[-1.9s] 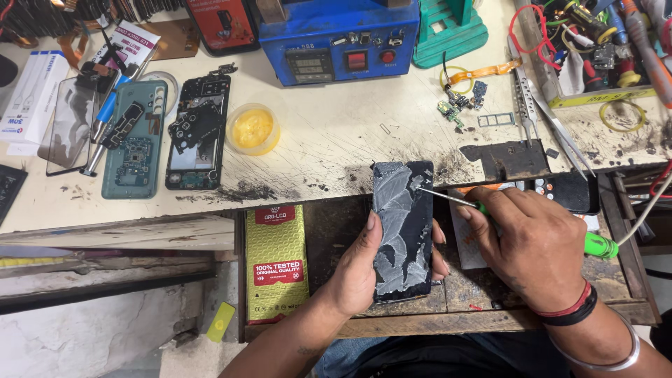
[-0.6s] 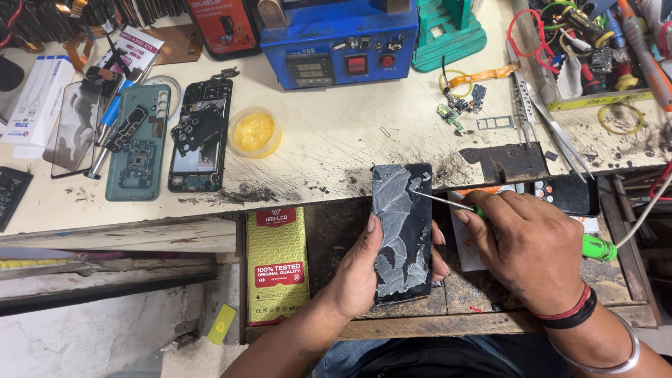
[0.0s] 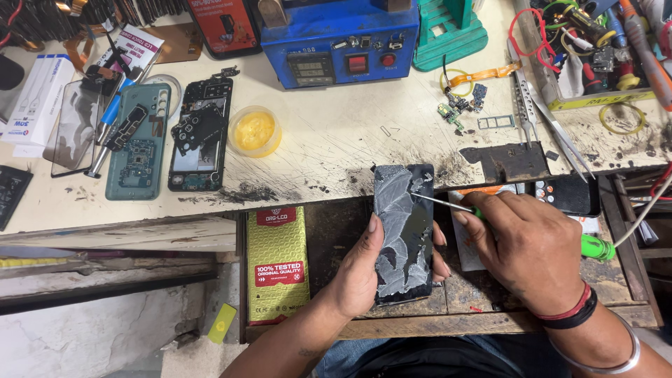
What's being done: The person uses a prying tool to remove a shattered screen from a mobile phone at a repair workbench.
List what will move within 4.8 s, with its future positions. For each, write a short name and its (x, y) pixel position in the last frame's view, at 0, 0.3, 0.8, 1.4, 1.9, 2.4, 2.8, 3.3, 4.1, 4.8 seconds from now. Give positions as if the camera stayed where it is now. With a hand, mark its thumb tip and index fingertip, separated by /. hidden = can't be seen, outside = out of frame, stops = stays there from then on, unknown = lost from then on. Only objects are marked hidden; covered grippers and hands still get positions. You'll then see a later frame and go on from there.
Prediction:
right hand: (462, 216)/(474, 201) (464, 210)/(477, 197) (463, 214)/(477, 200) (466, 209)/(481, 196) (472, 206)/(485, 194) (462, 213)/(476, 199) (467, 211)/(481, 196) (470, 206)/(486, 195) (471, 207)/(484, 195) (466, 212)/(478, 199)

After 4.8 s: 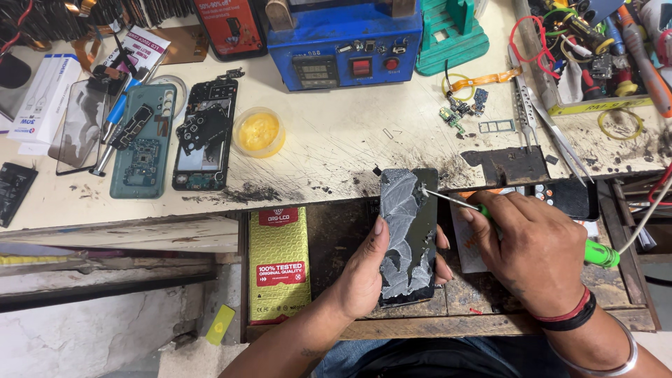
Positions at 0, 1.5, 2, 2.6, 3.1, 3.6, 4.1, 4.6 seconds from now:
green-handled corded prying tool: (484, 211) (482, 212) (474, 216) (482, 212) (468, 223) (473, 216) (481, 211) (488, 207)
right hand: (467, 214)/(479, 200) (465, 215)/(477, 202) (457, 221)/(465, 203) (463, 215)/(478, 201) (452, 229)/(459, 208) (459, 219)/(469, 203) (466, 212)/(476, 198) (472, 206)/(484, 193)

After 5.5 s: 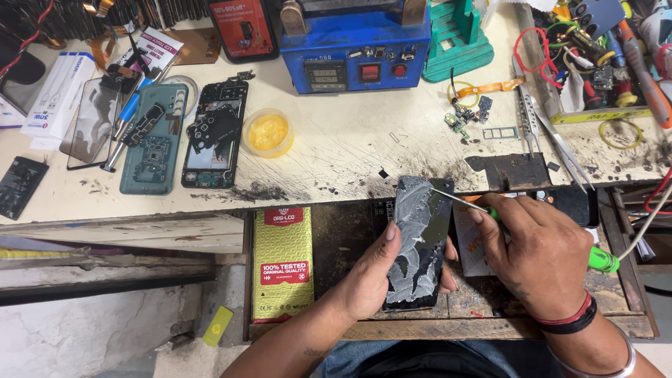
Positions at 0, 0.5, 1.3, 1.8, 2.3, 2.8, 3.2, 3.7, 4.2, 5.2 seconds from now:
right hand: (477, 212)/(488, 199) (478, 208)/(489, 197) (480, 210)/(493, 201) (472, 220)/(483, 206) (479, 211)/(490, 201) (467, 223)/(477, 209) (474, 216)/(484, 202) stops

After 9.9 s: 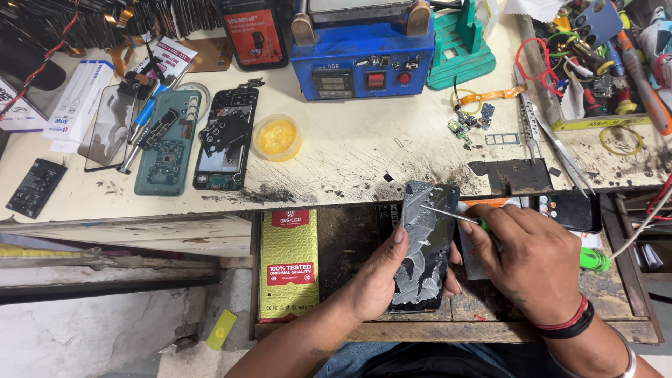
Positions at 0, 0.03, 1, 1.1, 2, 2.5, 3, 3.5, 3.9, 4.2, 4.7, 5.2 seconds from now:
green-handled corded prying tool: (483, 224) (484, 224) (494, 218) (495, 218) (488, 220) (491, 219) (494, 219) (496, 216) (498, 216) (490, 221) stops
right hand: (467, 227)/(476, 211) (468, 226)/(477, 211) (478, 216)/(488, 204) (478, 216)/(489, 204) (472, 222)/(482, 208) (475, 218)/(485, 203) (478, 216)/(488, 204) (480, 213)/(491, 201) (480, 213)/(492, 203) (473, 223)/(483, 207) (475, 219)/(485, 206) (478, 218)/(488, 205)

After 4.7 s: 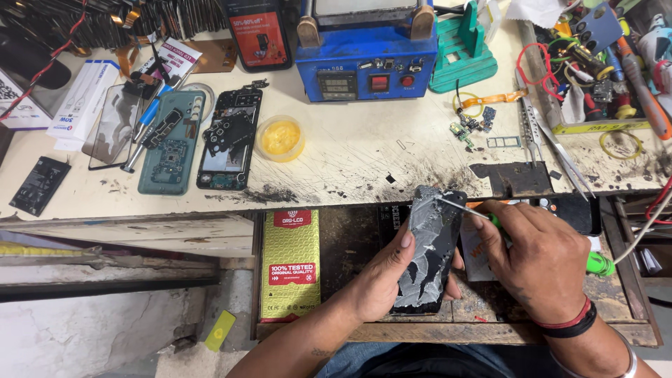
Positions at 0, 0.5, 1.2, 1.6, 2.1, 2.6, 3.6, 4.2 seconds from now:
cracked phone screen: (429, 251) (429, 252) (430, 253) (431, 253) (432, 254) (429, 251) (368, 216) (330, 176)
green-handled corded prying tool: (494, 220) (493, 220) (498, 218) (497, 220) (500, 218) (482, 229) (467, 256) (449, 239)
left hand: (403, 232)/(447, 222) (403, 233)/(447, 222) (404, 236)/(449, 222) (404, 235)/(449, 223) (405, 236)/(450, 222) (401, 233)/(448, 224) (340, 218)/(397, 200) (314, 184)/(316, 110)
right hand: (475, 219)/(485, 207) (478, 219)/(488, 206) (481, 215)/(492, 204) (480, 215)/(491, 204) (483, 215)/(495, 205) (466, 231)/(477, 217) (457, 260)/(463, 238) (427, 246)/(443, 235)

